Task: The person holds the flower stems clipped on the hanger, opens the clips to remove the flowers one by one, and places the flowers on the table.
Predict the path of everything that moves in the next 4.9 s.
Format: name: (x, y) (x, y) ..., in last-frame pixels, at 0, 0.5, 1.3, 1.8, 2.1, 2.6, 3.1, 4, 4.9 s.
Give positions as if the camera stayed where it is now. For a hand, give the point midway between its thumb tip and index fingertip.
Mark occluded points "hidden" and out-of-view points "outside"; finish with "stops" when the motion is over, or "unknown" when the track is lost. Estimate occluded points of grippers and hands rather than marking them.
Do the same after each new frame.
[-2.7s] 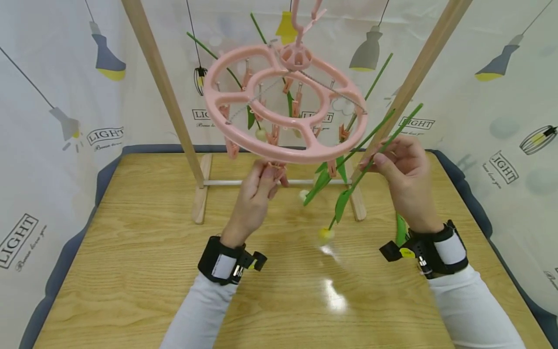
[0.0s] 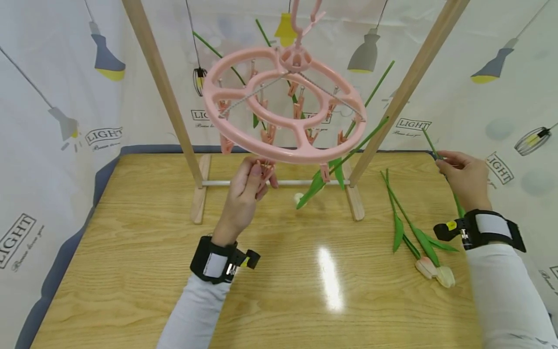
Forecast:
yellow tulip: (457, 202) (431, 180) (414, 189) (409, 188) (408, 190) (403, 197) (404, 198) (432, 234) (432, 234)
left hand: (267, 165) (269, 165) (268, 165) (267, 165) (268, 165) (269, 165) (269, 164) (268, 161) (279, 167)
right hand: (431, 157) (423, 175) (410, 188) (407, 189) (405, 191) (400, 196) (400, 195) (358, 158) (323, 177)

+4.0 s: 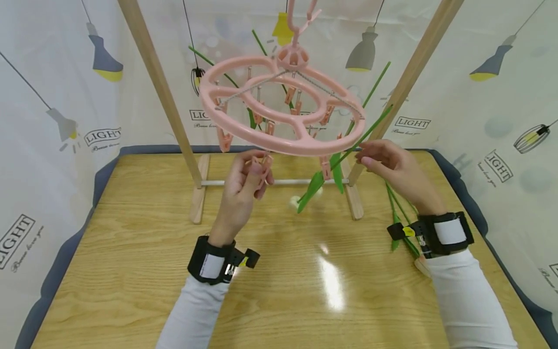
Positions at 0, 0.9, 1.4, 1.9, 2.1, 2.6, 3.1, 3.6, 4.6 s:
white tulip: (336, 163) (334, 169) (321, 175) (307, 175) (307, 176) (310, 175) (310, 175) (307, 178) (301, 184)
left hand: (266, 161) (277, 166) (308, 182) (299, 192) (295, 190) (295, 182) (292, 174) stops
right hand: (357, 157) (321, 176) (302, 183) (307, 176) (313, 173) (326, 166) (327, 164) (323, 162) (313, 167)

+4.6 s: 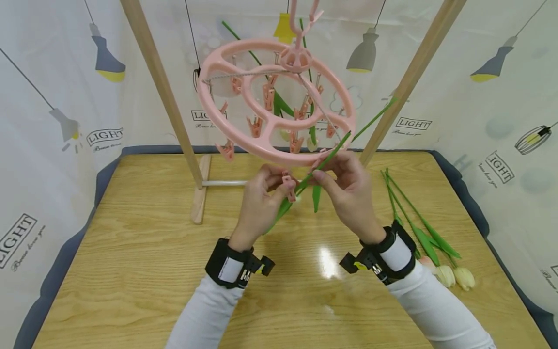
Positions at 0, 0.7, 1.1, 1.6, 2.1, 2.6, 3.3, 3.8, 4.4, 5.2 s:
white tulip: (303, 184) (302, 184) (302, 184) (306, 183) (317, 180) (336, 181) (374, 175) (397, 170) (417, 164) (454, 166)
left hand: (293, 178) (289, 176) (290, 175) (283, 173) (285, 175) (275, 171) (270, 171) stops
right hand: (315, 167) (313, 167) (313, 168) (318, 165) (325, 160) (344, 153) (389, 139) (413, 130) (429, 122) (449, 127)

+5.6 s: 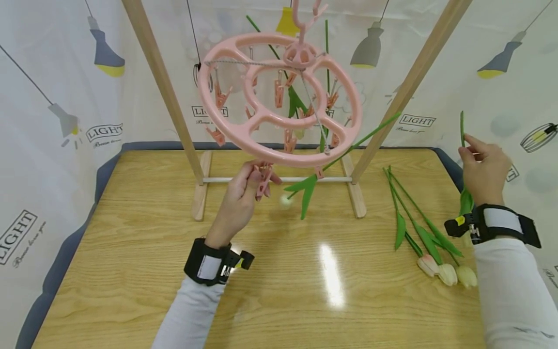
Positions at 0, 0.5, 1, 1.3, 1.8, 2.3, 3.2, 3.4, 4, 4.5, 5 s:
white tulip: (466, 192) (459, 189) (432, 185) (425, 191) (415, 196) (413, 201) (415, 206) (416, 205) (428, 221) stops
left hand: (269, 167) (269, 168) (269, 168) (269, 168) (268, 167) (269, 168) (269, 167) (270, 167) (274, 165) (274, 166) (289, 177)
right hand: (454, 140) (445, 161) (425, 181) (418, 189) (411, 194) (410, 198) (414, 205) (414, 204) (367, 178) (331, 169) (316, 178)

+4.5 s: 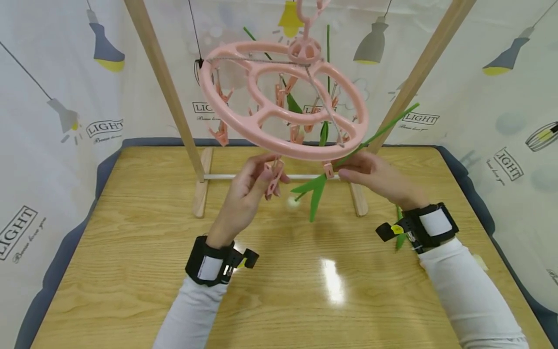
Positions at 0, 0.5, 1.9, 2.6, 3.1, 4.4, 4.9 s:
white tulip: (341, 161) (334, 168) (313, 173) (310, 176) (309, 175) (307, 178) (301, 181)
left hand: (277, 164) (292, 176) (296, 183) (293, 170) (292, 168) (293, 169) (293, 172)
right hand: (334, 167) (319, 176) (324, 167) (324, 168) (334, 158) (328, 159) (320, 159)

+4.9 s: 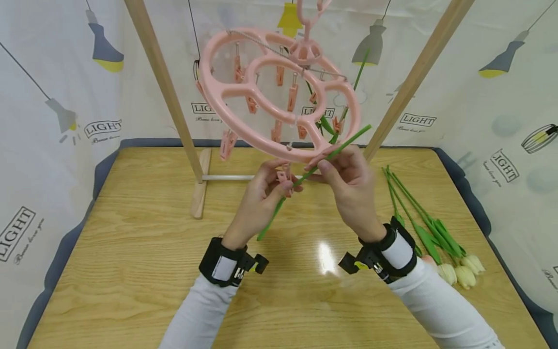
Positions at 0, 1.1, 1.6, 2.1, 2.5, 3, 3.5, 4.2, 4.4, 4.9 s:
white tulip: (300, 181) (299, 177) (305, 178) (328, 170) (349, 170) (379, 166) (403, 164) (429, 160) (434, 160) (439, 162)
left hand: (292, 173) (287, 171) (279, 166) (267, 162) (263, 160) (253, 158) (247, 156) (244, 158) stops
right hand: (319, 159) (312, 165) (318, 161) (340, 147) (361, 140) (394, 132) (418, 125) (446, 115) (451, 114) (442, 119)

